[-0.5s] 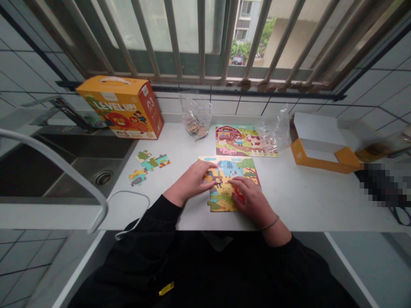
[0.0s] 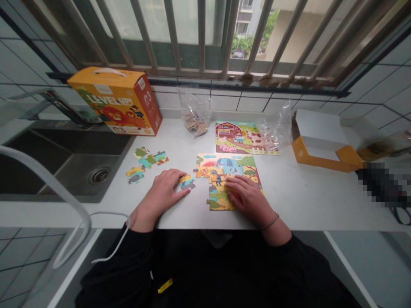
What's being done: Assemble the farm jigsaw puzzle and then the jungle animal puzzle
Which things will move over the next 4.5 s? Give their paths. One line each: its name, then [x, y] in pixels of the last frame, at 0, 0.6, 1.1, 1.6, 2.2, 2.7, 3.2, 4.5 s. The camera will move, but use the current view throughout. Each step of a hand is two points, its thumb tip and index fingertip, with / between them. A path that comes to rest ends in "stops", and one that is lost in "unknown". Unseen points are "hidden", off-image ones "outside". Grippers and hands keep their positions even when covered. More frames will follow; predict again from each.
yellow, blue and gray jigsaw edge piece: [187, 182] [192, 185] [203, 186] [202, 187] [206, 187] [208, 187] [208, 187] [211, 192]
left hand: [189, 190]/[187, 179] [191, 191]/[192, 181] [202, 191]/[205, 184] [202, 191]/[209, 187] [206, 192]/[211, 187] [205, 193]/[211, 187] [207, 192]/[212, 187] [210, 199]/[211, 189]
right hand: [232, 194]/[224, 187] [231, 192]/[225, 184] [231, 192]/[227, 187] [231, 192]/[227, 189] [231, 193]/[228, 190] [230, 193]/[227, 190] [231, 193]/[228, 189] [238, 197]/[234, 196]

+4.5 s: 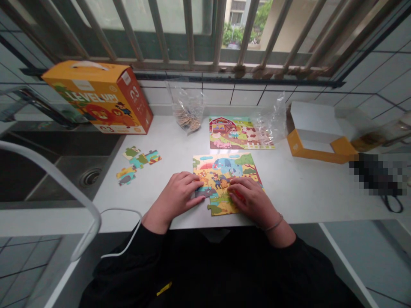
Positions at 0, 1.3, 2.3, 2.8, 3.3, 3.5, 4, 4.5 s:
left hand: [204, 197]/[205, 187] [202, 197]/[205, 187] [203, 197]/[208, 190] [203, 195]/[206, 193] [204, 197]/[205, 195] [204, 196]/[207, 191] [205, 196]/[206, 189] [205, 195]/[209, 192]

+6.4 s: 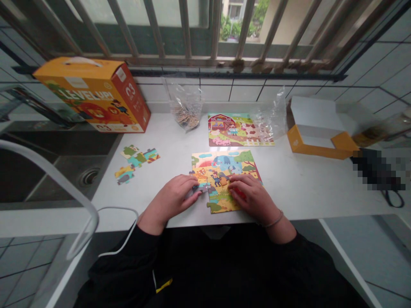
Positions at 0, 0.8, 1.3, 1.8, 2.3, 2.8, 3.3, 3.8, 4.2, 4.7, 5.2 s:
yellow, blue and gray jigsaw edge piece: [202, 187] [204, 192] [203, 192] [200, 190] [170, 188] [167, 187] [167, 187] [167, 187] [167, 187] [167, 187] [174, 185]
hippo head jigsaw piece: [125, 175] [125, 175] [125, 175] [125, 175] [125, 175] [125, 175] [123, 180] [190, 186] [204, 189] [203, 188] [201, 190]
left hand: [198, 193]/[200, 187] [198, 201]/[201, 196] [197, 201]/[200, 196] [194, 200]/[196, 196] [164, 200]/[165, 199] [137, 181]/[129, 173] [130, 183]/[119, 175] [191, 195]/[191, 183] [202, 197]/[206, 188] [203, 197]/[210, 188] [180, 193]/[176, 175]
right hand: [232, 191]/[229, 191] [232, 191]/[229, 191] [232, 191]/[229, 191] [232, 190]/[229, 191] [240, 184]/[237, 180] [237, 187]/[234, 186] stops

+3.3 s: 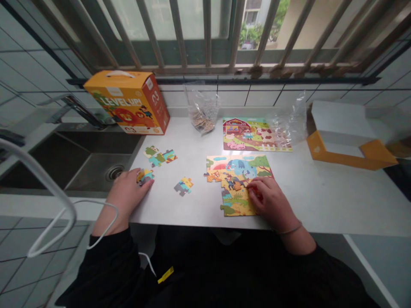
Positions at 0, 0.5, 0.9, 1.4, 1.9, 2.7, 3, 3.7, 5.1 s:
yellow, blue and gray jigsaw edge piece: [184, 186] [184, 186] [184, 186] [184, 186] [189, 184] [197, 196] [197, 196] [200, 187] [203, 189]
hippo head jigsaw piece: [145, 176] [206, 186] [219, 190] [218, 189] stops
left hand: [150, 180]/[141, 172] [206, 195]/[206, 183] [216, 198]/[220, 190] [216, 198]/[224, 190] [195, 192]/[191, 175] [201, 200]/[201, 182] [198, 203]/[203, 188] [199, 195]/[207, 190] [203, 197]/[209, 192]

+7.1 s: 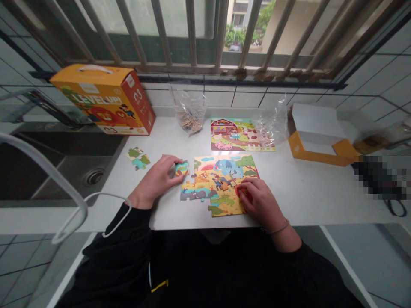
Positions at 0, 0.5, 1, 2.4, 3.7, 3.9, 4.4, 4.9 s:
teal jigsaw corner piece with orange striped leaves: [182, 168] [185, 214] stops
green and teal bush jigsaw piece: [141, 162] [141, 162] [141, 162] [167, 171] [180, 163] [188, 173] [197, 194] [199, 199]
left hand: [185, 174]/[183, 165] [185, 219]/[189, 209] [187, 219]/[194, 205] [165, 177]/[172, 168] [184, 166]/[185, 160] [184, 170]/[178, 172] [193, 199]/[185, 207] [199, 206]/[201, 194]

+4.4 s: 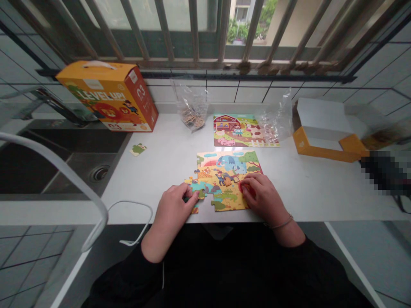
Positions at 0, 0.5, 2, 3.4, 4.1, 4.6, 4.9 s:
green and teal bush jigsaw piece: [200, 189] [201, 194] [206, 205] stops
green foliage jigsaw corner piece: [138, 149] [138, 149] [143, 147] [188, 155] [195, 159] stops
left hand: [196, 194]/[188, 202] [202, 201]/[203, 189] [150, 148]/[142, 145] [192, 159]/[191, 153] [195, 164]/[200, 162] stops
right hand: [245, 188]/[241, 187] [245, 188]/[241, 187] [244, 188]/[241, 187] [244, 188]/[241, 187] [245, 188]/[241, 187] [244, 188]/[240, 186] [264, 181]/[258, 178]

